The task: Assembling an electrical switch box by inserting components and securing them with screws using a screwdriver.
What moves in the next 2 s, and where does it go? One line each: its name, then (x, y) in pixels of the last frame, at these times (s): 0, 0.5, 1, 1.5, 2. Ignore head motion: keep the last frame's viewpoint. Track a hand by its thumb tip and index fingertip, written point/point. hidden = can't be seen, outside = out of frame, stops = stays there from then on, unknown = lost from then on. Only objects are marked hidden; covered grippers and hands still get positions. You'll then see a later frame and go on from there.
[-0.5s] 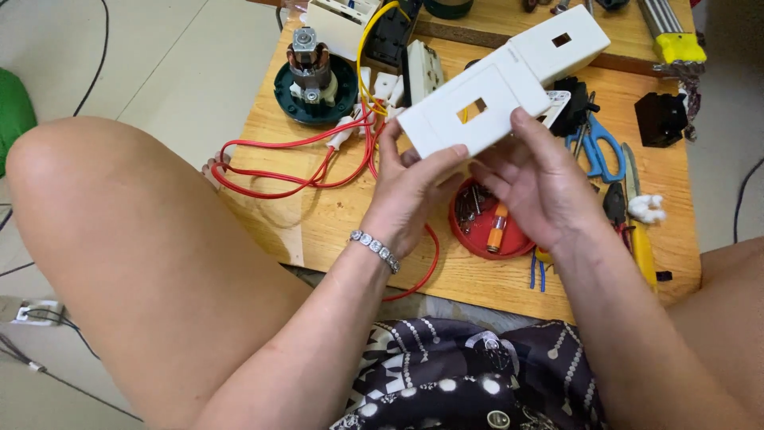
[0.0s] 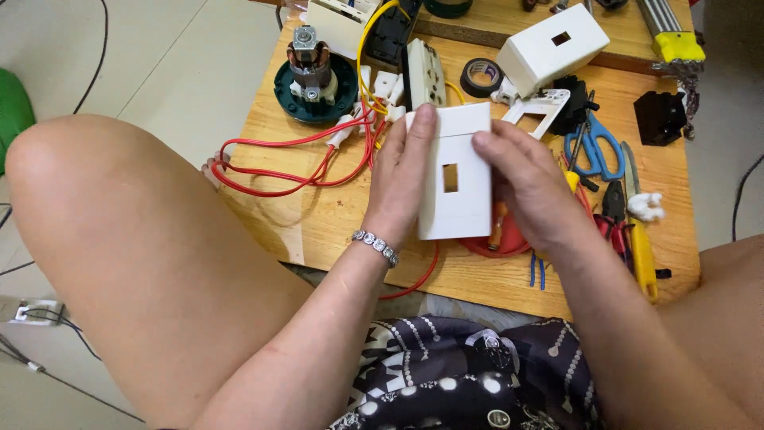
white switch box with faceplate: (454, 173) (452, 185) (455, 185) (423, 166) (406, 153)
left hand: (429, 104)/(428, 119) (438, 114)/(435, 137) (438, 115)/(443, 138) (382, 97)/(401, 126) (352, 94)/(390, 113)
right hand: (486, 135)/(468, 130) (478, 129)/(456, 151) (481, 127)/(461, 155) (434, 168)/(434, 163) (441, 174)/(444, 153)

